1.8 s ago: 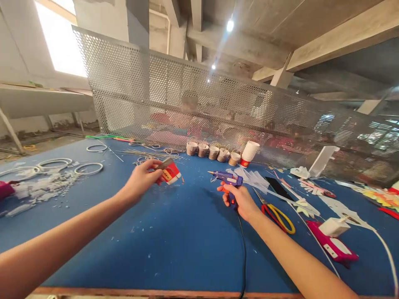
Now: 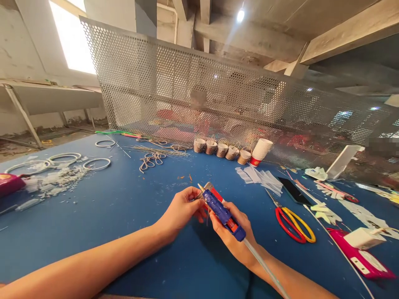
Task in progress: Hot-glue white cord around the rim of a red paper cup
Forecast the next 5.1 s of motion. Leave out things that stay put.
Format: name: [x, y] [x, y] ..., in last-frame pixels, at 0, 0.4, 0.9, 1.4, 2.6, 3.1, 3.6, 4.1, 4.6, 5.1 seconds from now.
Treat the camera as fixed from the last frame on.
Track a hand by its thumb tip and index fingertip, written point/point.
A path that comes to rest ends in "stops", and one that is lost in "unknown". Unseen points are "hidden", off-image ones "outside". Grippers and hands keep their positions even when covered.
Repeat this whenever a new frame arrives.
red paper cup with cord-wrapped rim: [212, 194] [204, 193] [202, 192] [204, 191] [203, 196] stops
blue hot glue gun: [222, 214] [237, 206] [228, 208] [223, 214] [226, 213] [229, 210] [220, 216] [233, 204] stops
left hand: [208, 202]/[205, 201] [202, 188]/[196, 193] [202, 195]/[199, 196] [202, 197]/[200, 196] [198, 200]/[199, 196] [198, 200]/[201, 197] [201, 200]/[201, 195] stops
right hand: [213, 216]/[215, 217] [225, 207]/[225, 210] [221, 212]/[224, 222] [218, 217]/[223, 227] [220, 215]/[228, 227] [224, 213]/[229, 226] [217, 220]/[222, 230] [227, 207]/[232, 223] [226, 205]/[234, 223] [225, 208]/[236, 224]

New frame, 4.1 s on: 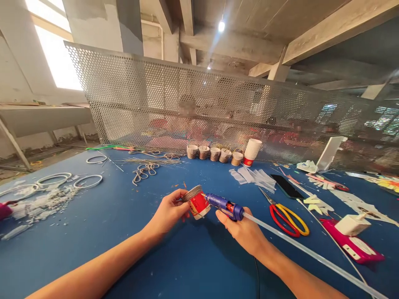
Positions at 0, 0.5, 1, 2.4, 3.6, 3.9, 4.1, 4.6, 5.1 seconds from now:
red paper cup with cord-wrapped rim: [198, 203] [198, 203] [198, 203] [198, 203] [193, 193] [198, 196] [197, 195] [199, 199] [200, 205]
blue hot glue gun: [225, 207] [227, 204] [225, 207] [226, 205] [234, 193] stops
left hand: [193, 204]/[194, 202] [193, 204]/[193, 203] [193, 204]/[193, 203] [193, 204]/[192, 202] [188, 198]/[188, 193] [196, 201]/[193, 197] [197, 205]/[194, 200] [198, 210]/[197, 206] [199, 211]/[198, 207]
right hand: [219, 211]/[226, 227] [219, 209]/[228, 226] [218, 212]/[230, 227] [218, 210]/[229, 225] [237, 207]/[245, 207] [217, 223]/[217, 225] [196, 210]/[200, 207] [205, 209]/[202, 212] [205, 205]/[205, 211]

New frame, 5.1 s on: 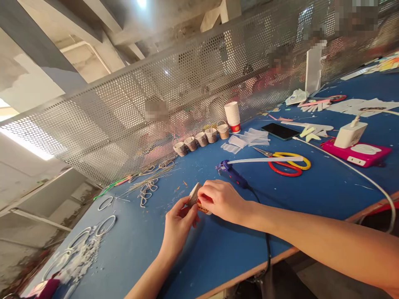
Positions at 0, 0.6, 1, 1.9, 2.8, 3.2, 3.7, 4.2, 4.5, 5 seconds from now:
red paper cup with cord-wrapped rim: [198, 199] [200, 203] [200, 205] [201, 209] [199, 210] [199, 212] [198, 211] [198, 210] stops
left hand: [198, 204]/[198, 201] [196, 204]/[196, 206] [196, 204]/[195, 207] [197, 205]/[193, 213] [192, 204]/[188, 215] [190, 203]/[186, 214] [186, 205]/[191, 196] [190, 208]/[191, 210] [189, 208]/[187, 211] [193, 208]/[191, 212]
right hand: [203, 196]/[204, 201] [202, 196]/[204, 200] [202, 197]/[203, 201] [201, 198]/[204, 203] [204, 198]/[202, 199] [204, 192]/[197, 192] [203, 194]/[196, 199] [203, 193]/[196, 192] [199, 207]/[202, 209] [201, 204]/[202, 208]

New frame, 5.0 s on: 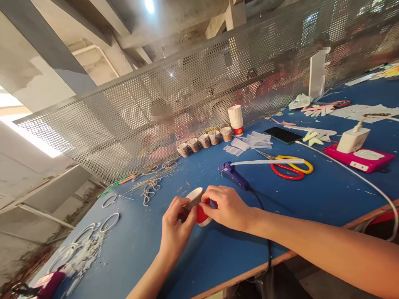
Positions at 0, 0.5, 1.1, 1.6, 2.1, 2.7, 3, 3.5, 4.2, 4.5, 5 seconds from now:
red paper cup with cord-wrapped rim: [198, 208] [199, 209] [198, 207] [201, 210] [198, 208] [193, 201] [197, 204] [201, 208] [191, 198] [192, 198] [201, 206]
right hand: [203, 203]/[205, 208] [204, 197]/[205, 201] [203, 202]/[204, 207] [208, 196]/[208, 199] [215, 183]/[208, 189] [204, 204]/[206, 209] [206, 204]/[208, 207] [215, 182]/[218, 184] [204, 201]/[200, 207] [205, 200]/[203, 204] [214, 180]/[217, 182]

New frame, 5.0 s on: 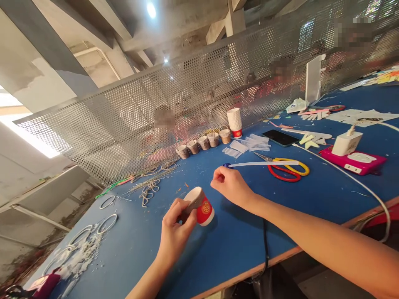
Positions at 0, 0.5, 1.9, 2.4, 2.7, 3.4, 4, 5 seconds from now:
red paper cup with cord-wrapped rim: [200, 207] [196, 205] [197, 204] [193, 200] [188, 196] [195, 205] [198, 213] [181, 205]
left hand: [194, 209]/[195, 214] [196, 207]/[197, 210] [197, 210]/[200, 212] [188, 205]/[190, 206] [188, 204]/[192, 200] [193, 204]/[193, 205] [193, 208]/[192, 216] [178, 202]/[182, 190]
right hand: [213, 181]/[216, 183] [201, 201]/[198, 207] [207, 198]/[205, 205] [217, 174]/[221, 177] [210, 182]/[218, 189] [202, 204]/[204, 204] [205, 205]/[206, 207] [210, 186]/[215, 190]

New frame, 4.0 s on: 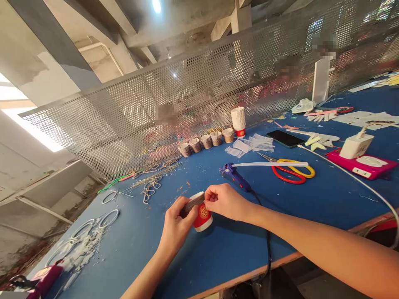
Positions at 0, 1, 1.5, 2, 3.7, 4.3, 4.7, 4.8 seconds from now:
red paper cup with cord-wrapped rim: [200, 212] [183, 203] [184, 208] stops
left hand: [195, 206]/[193, 215] [180, 200]/[184, 188] outside/[72, 293] outside outside outside outside outside
right hand: [207, 204]/[208, 207] [212, 186]/[217, 189] [224, 246]/[226, 238] outside outside outside outside outside

